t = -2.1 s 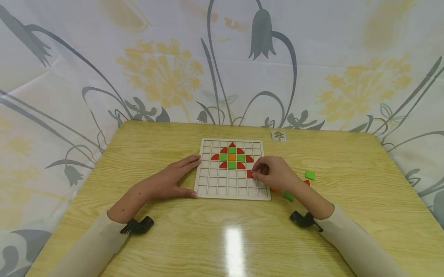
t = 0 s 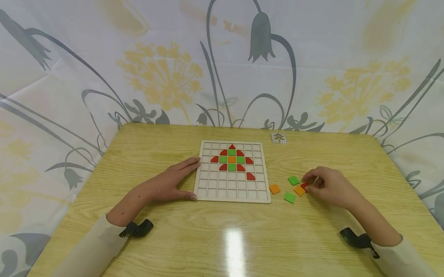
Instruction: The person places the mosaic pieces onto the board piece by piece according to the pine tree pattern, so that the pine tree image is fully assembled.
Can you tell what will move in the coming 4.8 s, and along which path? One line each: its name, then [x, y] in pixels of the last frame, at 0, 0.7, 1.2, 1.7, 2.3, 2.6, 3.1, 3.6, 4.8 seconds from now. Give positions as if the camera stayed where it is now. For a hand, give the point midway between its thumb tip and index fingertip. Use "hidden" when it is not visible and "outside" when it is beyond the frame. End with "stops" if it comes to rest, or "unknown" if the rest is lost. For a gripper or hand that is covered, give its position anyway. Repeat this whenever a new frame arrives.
red quarter-circle mosaic piece: [305, 186] [309, 188] [308, 192] [308, 190] [298, 186] [288, 185] [272, 185] [257, 182] [225, 176]
right hand: [304, 185] [305, 190] [306, 193] [307, 192] [295, 188] [287, 187] [274, 184] [259, 182] [227, 173]

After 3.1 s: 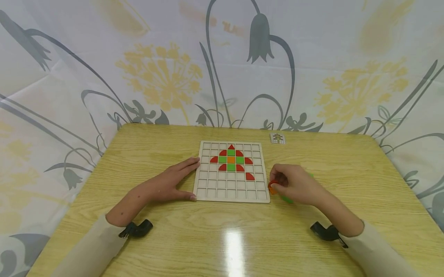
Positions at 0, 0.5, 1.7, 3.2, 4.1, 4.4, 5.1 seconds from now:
red quarter-circle mosaic piece: [271, 185] [256, 182] [224, 176] [213, 176] stops
right hand: [273, 184] [258, 182] [226, 174] [216, 174] [235, 179] [246, 180] [275, 180]

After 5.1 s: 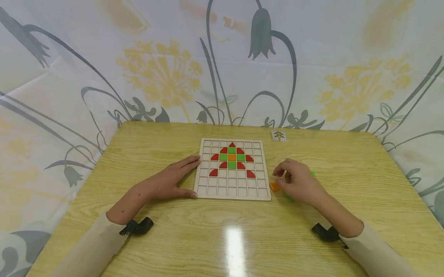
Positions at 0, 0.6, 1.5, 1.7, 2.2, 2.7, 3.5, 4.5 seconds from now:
green square mosaic piece: [293, 178] [293, 178] [293, 178] [291, 177] [281, 174] [262, 171] [239, 171] [222, 170]
right hand: [276, 178] [292, 175] [292, 179] [292, 177] [283, 172] [265, 170] [241, 171] [225, 169]

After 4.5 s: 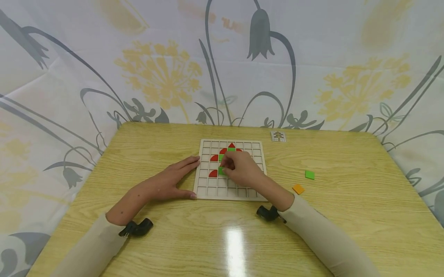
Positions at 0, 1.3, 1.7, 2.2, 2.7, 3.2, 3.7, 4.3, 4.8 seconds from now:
green square mosaic piece: [310, 175] [310, 175] [310, 175] [310, 175] [310, 175] [310, 175] [309, 174] [295, 170] [272, 169]
right hand: [225, 170] [236, 172] [249, 172] [276, 172] [291, 173] [298, 169] [306, 175] [295, 170] [273, 169]

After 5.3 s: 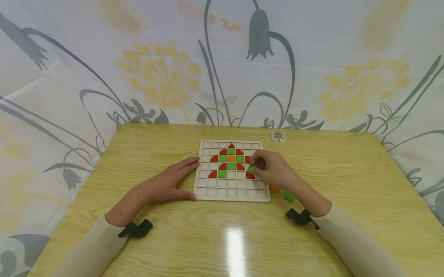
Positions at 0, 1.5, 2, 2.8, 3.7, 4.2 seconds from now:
green square mosaic piece: [251, 168] [240, 175] stops
right hand: [253, 169] [243, 173] [254, 172] [279, 182] [288, 195] [287, 197]

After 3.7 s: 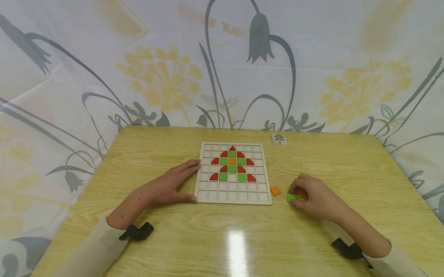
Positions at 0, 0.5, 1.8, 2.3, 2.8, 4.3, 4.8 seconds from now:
orange square mosaic piece: [275, 190] [275, 190] [275, 190] [275, 190] [275, 191] [250, 177] [235, 173]
right hand: [290, 198] [288, 200] [285, 199] [281, 194] [275, 192] [252, 174] [237, 171]

